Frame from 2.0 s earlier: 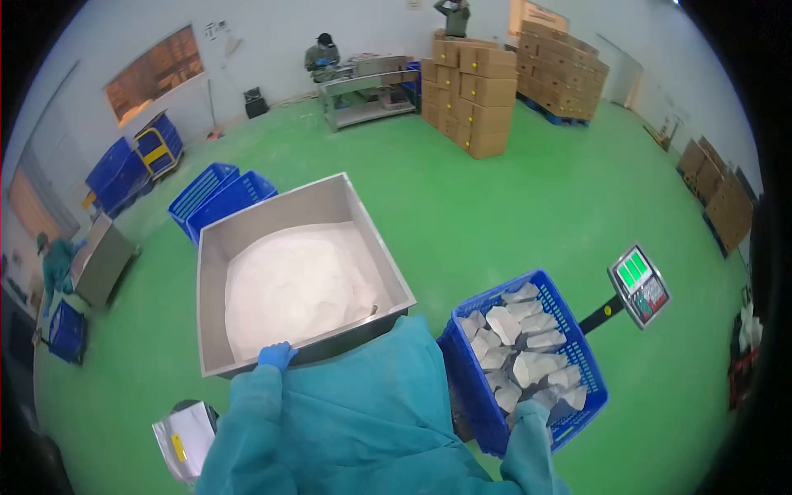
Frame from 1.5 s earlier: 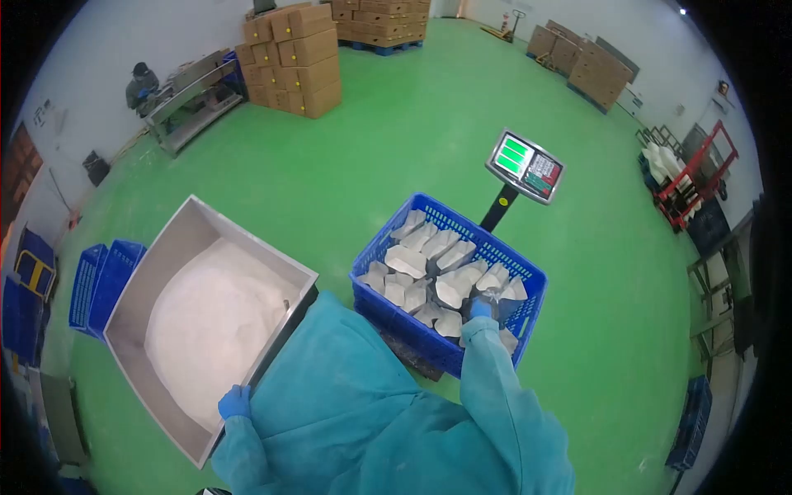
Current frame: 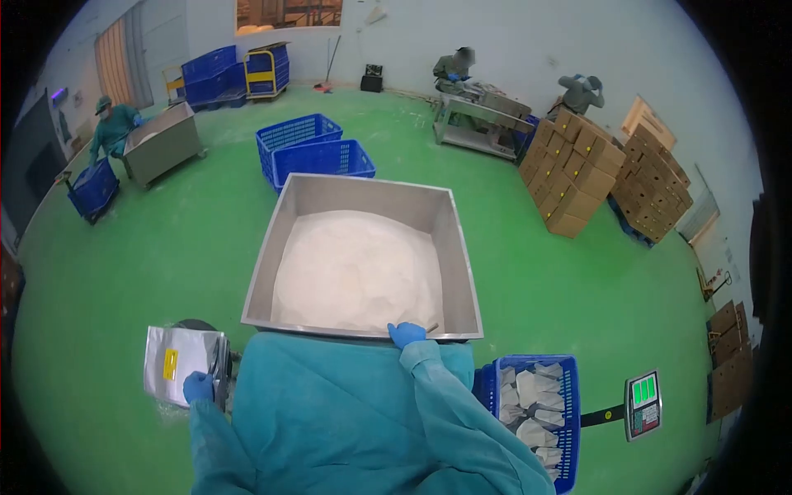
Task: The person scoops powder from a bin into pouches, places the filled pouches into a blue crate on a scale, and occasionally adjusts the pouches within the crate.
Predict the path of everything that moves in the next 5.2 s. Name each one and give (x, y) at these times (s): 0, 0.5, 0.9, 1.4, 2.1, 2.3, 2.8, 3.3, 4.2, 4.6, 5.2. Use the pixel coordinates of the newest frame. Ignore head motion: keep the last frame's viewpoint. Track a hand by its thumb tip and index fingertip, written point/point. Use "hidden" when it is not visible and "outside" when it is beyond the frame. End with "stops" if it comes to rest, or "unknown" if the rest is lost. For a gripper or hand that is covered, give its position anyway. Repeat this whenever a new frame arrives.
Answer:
silver foil pouch with yellow label: (183, 364) (183, 365) (189, 366) (188, 365) (184, 350) (267, 346) (346, 320) (404, 353) (338, 327) (333, 309) (316, 266)
left hand: (209, 376)/(205, 380) (207, 375)/(205, 383) (202, 377)/(203, 381) (203, 378)/(203, 378) (200, 353)/(199, 357) (277, 339)/(276, 337) (336, 344)/(331, 342) (382, 376)/(382, 370) (314, 342)/(312, 333) (306, 327)/(305, 319) (298, 288)/(300, 269)
right hand: (395, 330)/(396, 329) (393, 332)/(396, 329) (417, 286)/(420, 286) (402, 304)/(410, 304) (380, 310)/(386, 307) (320, 337)/(322, 330) (342, 369)/(348, 363) (365, 379)/(367, 379) (523, 453)/(525, 458) (565, 419)/(557, 424) (407, 306)/(414, 306)

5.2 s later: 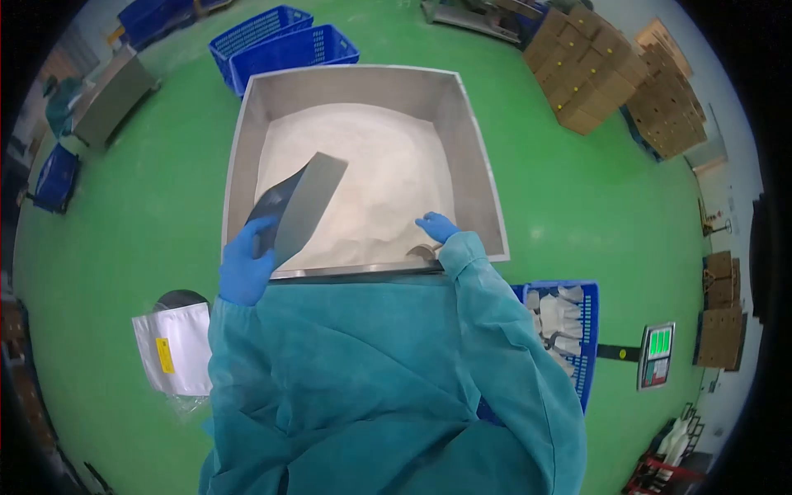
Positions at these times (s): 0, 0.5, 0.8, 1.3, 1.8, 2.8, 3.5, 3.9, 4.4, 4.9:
metal scoop: (422, 252) (415, 223) (439, 169) (339, 186) (314, 148) (338, 204) (346, 190) (350, 181) (317, 190) (357, 187)
silver foil pouch with yellow label: (295, 210) (341, 239) (339, 241) (334, 243) (323, 247) (331, 231) (320, 235) (342, 223) (346, 225) (330, 235)
left hand: (275, 249)/(273, 220) (343, 246)/(347, 239) (349, 247)/(353, 241) (349, 245)/(352, 242) (350, 247)/(352, 245) (328, 227)/(328, 221) (332, 238)/(330, 227) (336, 232)/(334, 223) (335, 233)/(333, 227) (337, 242)/(337, 228)
right hand: (418, 223)/(425, 219) (426, 222)/(436, 220) (443, 172)/(449, 175) (350, 182)/(355, 182) (315, 159)/(318, 158) (352, 188)/(358, 187) (346, 210)/(348, 209) (368, 170)/(372, 168) (332, 186)/(336, 184) (363, 184)/(368, 182)

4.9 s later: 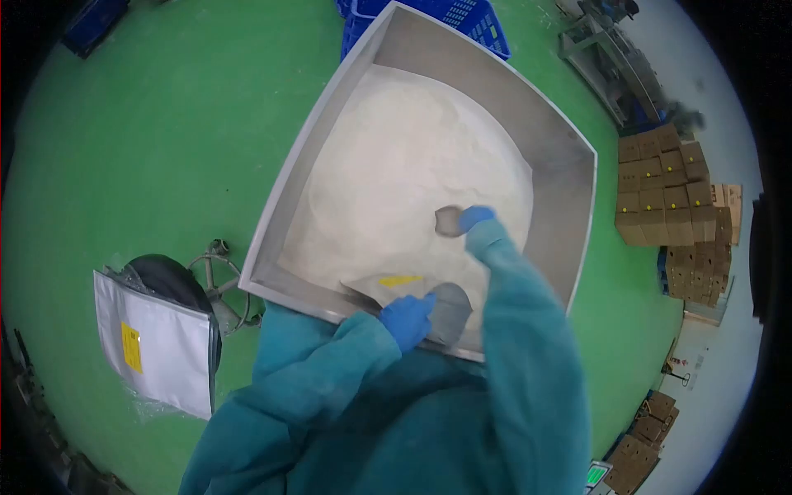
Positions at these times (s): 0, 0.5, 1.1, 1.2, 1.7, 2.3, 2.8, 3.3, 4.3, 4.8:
metal scoop: (450, 222) (421, 231) (440, 255) (479, 241) (463, 248) (477, 260) (459, 299) stops
silver foil pouch with yellow label: (418, 301) (437, 267) (437, 293) (438, 286) (442, 273) (440, 300) (447, 306) (496, 446) outside (565, 427)
left hand: (426, 318)/(432, 295) (419, 282)/(423, 258) (418, 273)/(421, 253) (417, 273)/(421, 252) (414, 281)/(420, 260) (413, 274)/(417, 253) (422, 290)/(422, 288) (440, 365)/(428, 358) (418, 374)/(426, 356) (417, 384)/(422, 365)
right hand: (459, 223)/(463, 222) (447, 237)/(447, 236) (482, 270)/(484, 264) (517, 264)/(516, 256) (473, 257)/(480, 262) (519, 286)/(530, 290) (456, 279)/(464, 275) (505, 389)/(509, 376) (616, 470)/(616, 468) (586, 409)/(587, 406)

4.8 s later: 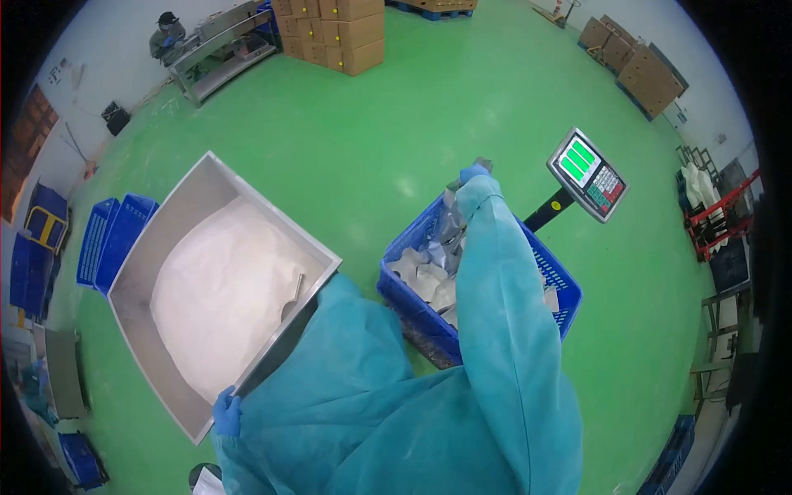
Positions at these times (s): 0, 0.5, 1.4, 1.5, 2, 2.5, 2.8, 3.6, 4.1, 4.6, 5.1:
metal scoop: (291, 304) (291, 304) (291, 304) (291, 304) (291, 304) (291, 304) (291, 304) (291, 313) (291, 318) (283, 318) (275, 325)
silver foil pouch with yellow label: (455, 217) (504, 221) (465, 194) (458, 197) stops
silver foil pouch with yellow label: (208, 484) (208, 484) (208, 484) (208, 484) outside (188, 450) (215, 396) (218, 357) (183, 354) (193, 341) (194, 331)
left hand: (238, 399)/(234, 388) (268, 329)/(288, 310) (231, 455)/(228, 462) (231, 463)/(230, 470) outside (218, 453)/(218, 458) (234, 420)/(231, 417) (214, 376)/(214, 374) (187, 368)/(179, 360) (195, 349)/(188, 338) (191, 340)/(185, 331)
right hand: (462, 172)/(465, 167) (346, 332)/(347, 304) (476, 167)/(481, 161) (468, 169)/(471, 164) (446, 145)/(451, 150) (229, 375)/(226, 367) (261, 388)/(267, 380) (213, 382)/(215, 380) (285, 309)/(293, 298) (271, 313)/(276, 309) (266, 312)/(267, 306)

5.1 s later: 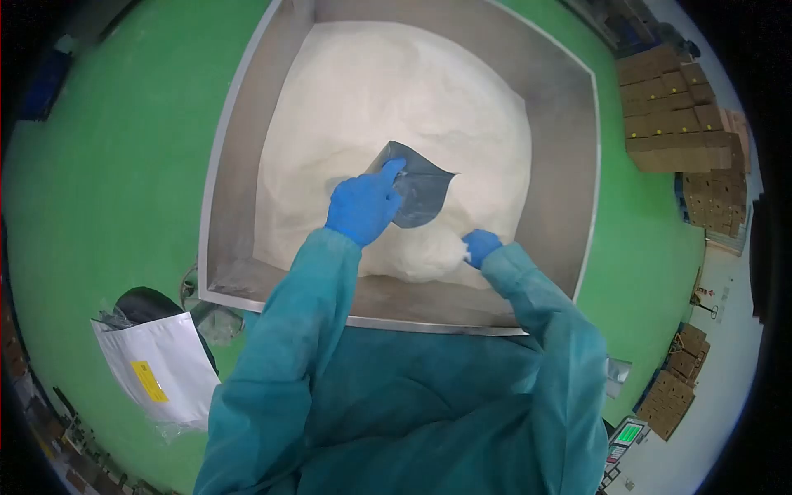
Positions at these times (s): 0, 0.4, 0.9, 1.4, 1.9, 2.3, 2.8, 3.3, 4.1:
metal scoop: (433, 252) (505, 177) (493, 181) (413, 230) (447, 145) (483, 157) (481, 160) (480, 163) (422, 245)
silver foil pouch with yellow label: (410, 186) (447, 175) (396, 172) (398, 165) (407, 163) (381, 158) (386, 153) (394, 159) (390, 174)
left hand: (394, 194)/(398, 166) (430, 184)/(436, 154) (389, 177)/(388, 143) (389, 172)/(393, 142) (383, 164)/(388, 130) (372, 166)/(369, 136) (369, 166)/(371, 137) (374, 168)/(377, 137) (362, 185)/(369, 172)
right hand: (462, 254)/(465, 244) (551, 192)/(559, 189) (517, 187)/(517, 181) (423, 224)/(425, 216) (500, 154)/(501, 144) (506, 172)/(502, 166) (390, 234)/(394, 226) (527, 166)/(535, 160) (443, 246)/(446, 244)

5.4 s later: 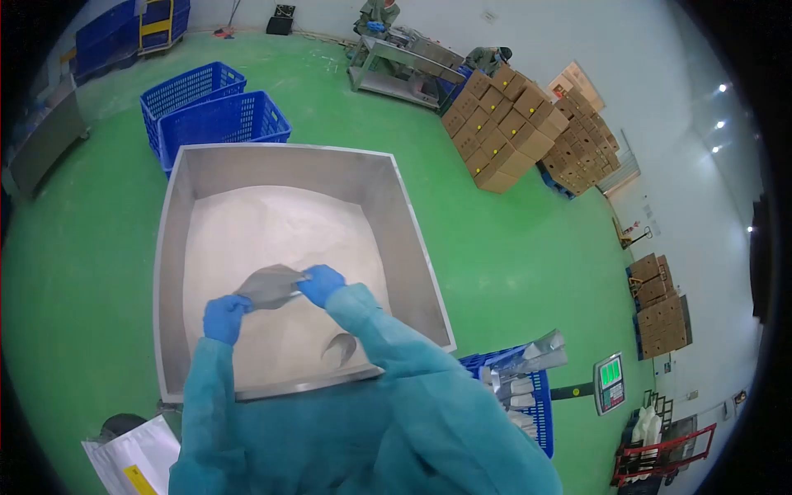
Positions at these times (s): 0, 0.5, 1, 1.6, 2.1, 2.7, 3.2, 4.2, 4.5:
silver foil pouch with yellow label: (271, 288) (329, 382) (493, 365) (592, 409) (532, 374) (537, 378) stops
silver foil pouch with yellow label: (134, 463) (134, 463) (134, 463) hidden hidden hidden hidden (147, 482) (262, 473)
left hand: (247, 312)/(250, 309) (312, 389)/(319, 389) (375, 372)/(374, 366) unknown
right hand: (300, 287)/(304, 285) (375, 399)/(366, 381) (515, 395)/(512, 387) (607, 388)/(611, 384) (546, 362)/(546, 361) (562, 355)/(557, 358) (524, 397)/(525, 381) (370, 439)/(365, 425) (344, 464)/(336, 457)

